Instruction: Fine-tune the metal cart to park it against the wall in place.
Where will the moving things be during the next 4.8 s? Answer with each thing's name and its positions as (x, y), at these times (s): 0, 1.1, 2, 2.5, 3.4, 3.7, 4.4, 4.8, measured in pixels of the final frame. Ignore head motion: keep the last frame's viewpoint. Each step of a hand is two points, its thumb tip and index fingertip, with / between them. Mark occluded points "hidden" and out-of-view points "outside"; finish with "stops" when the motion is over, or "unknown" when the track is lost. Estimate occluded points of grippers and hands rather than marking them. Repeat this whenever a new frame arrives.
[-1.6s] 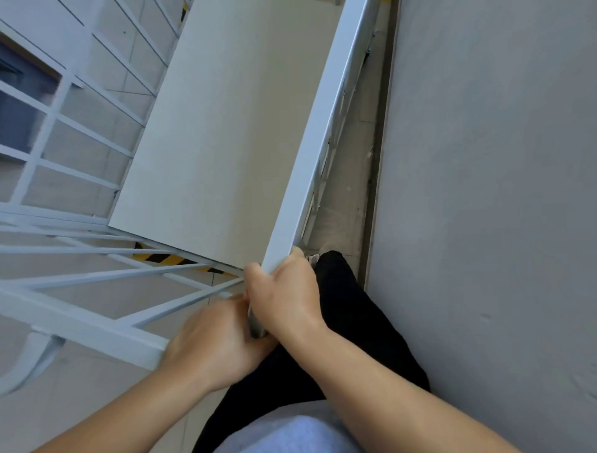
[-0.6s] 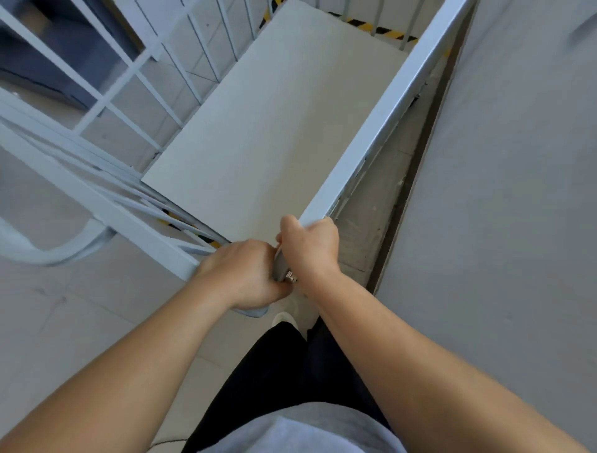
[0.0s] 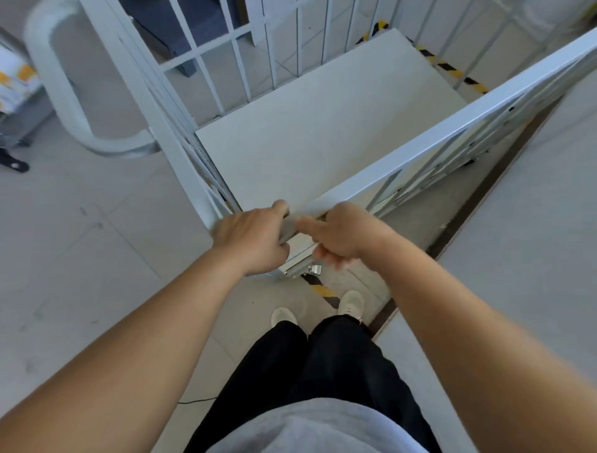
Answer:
white metal cage cart: (312, 135) (291, 124) (320, 109) (311, 112) (295, 114) (301, 100) (262, 111) (223, 107)
left hand: (282, 236)/(282, 219) (305, 221)/(297, 206) (304, 223)/(292, 209) (300, 223)/(287, 210) (301, 222)/(292, 214) (304, 224)/(294, 217) (291, 249)/(289, 198) (192, 220)/(206, 154)
right hand: (294, 217)/(314, 245) (316, 215)/(327, 208) (317, 211)/(327, 204) (314, 213)/(325, 205) (311, 213)/(320, 207) (311, 211)/(323, 208) (278, 227)/(290, 185) (184, 215)/(210, 158)

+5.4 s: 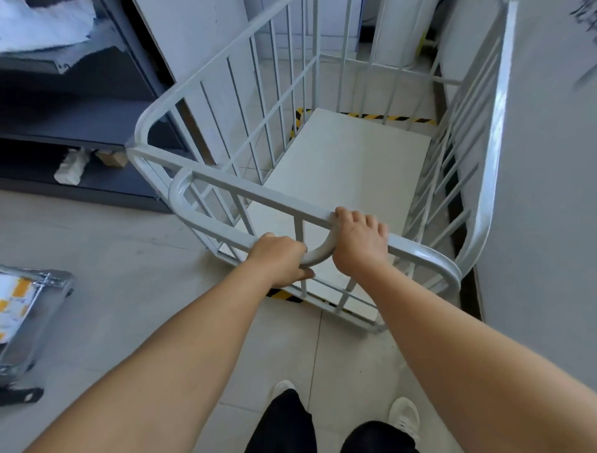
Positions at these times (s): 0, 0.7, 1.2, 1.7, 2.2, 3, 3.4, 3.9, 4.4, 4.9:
white metal cage cart: (331, 173) (352, 173) (411, 173) (445, 168) (451, 156) (437, 162) (421, 156) (406, 145) (403, 145) (395, 150)
left hand: (316, 266)/(296, 261) (345, 264)/(313, 266) (427, 272)/(394, 271) (490, 262)/(464, 267) (517, 259)/(487, 264) (514, 265)/(486, 256) (437, 265)/(411, 250) (409, 246)/(392, 239) (408, 237)/(389, 230) (416, 247)/(397, 221)
right hand: (345, 243)/(340, 209) (386, 238)/(372, 224) (461, 237)/(447, 225) (516, 224)/(497, 215) (532, 220)/(517, 211) (524, 226)/(515, 203) (471, 207)/(470, 192) (425, 195)/(429, 190) (422, 190)/(426, 187) (416, 199)/(435, 173)

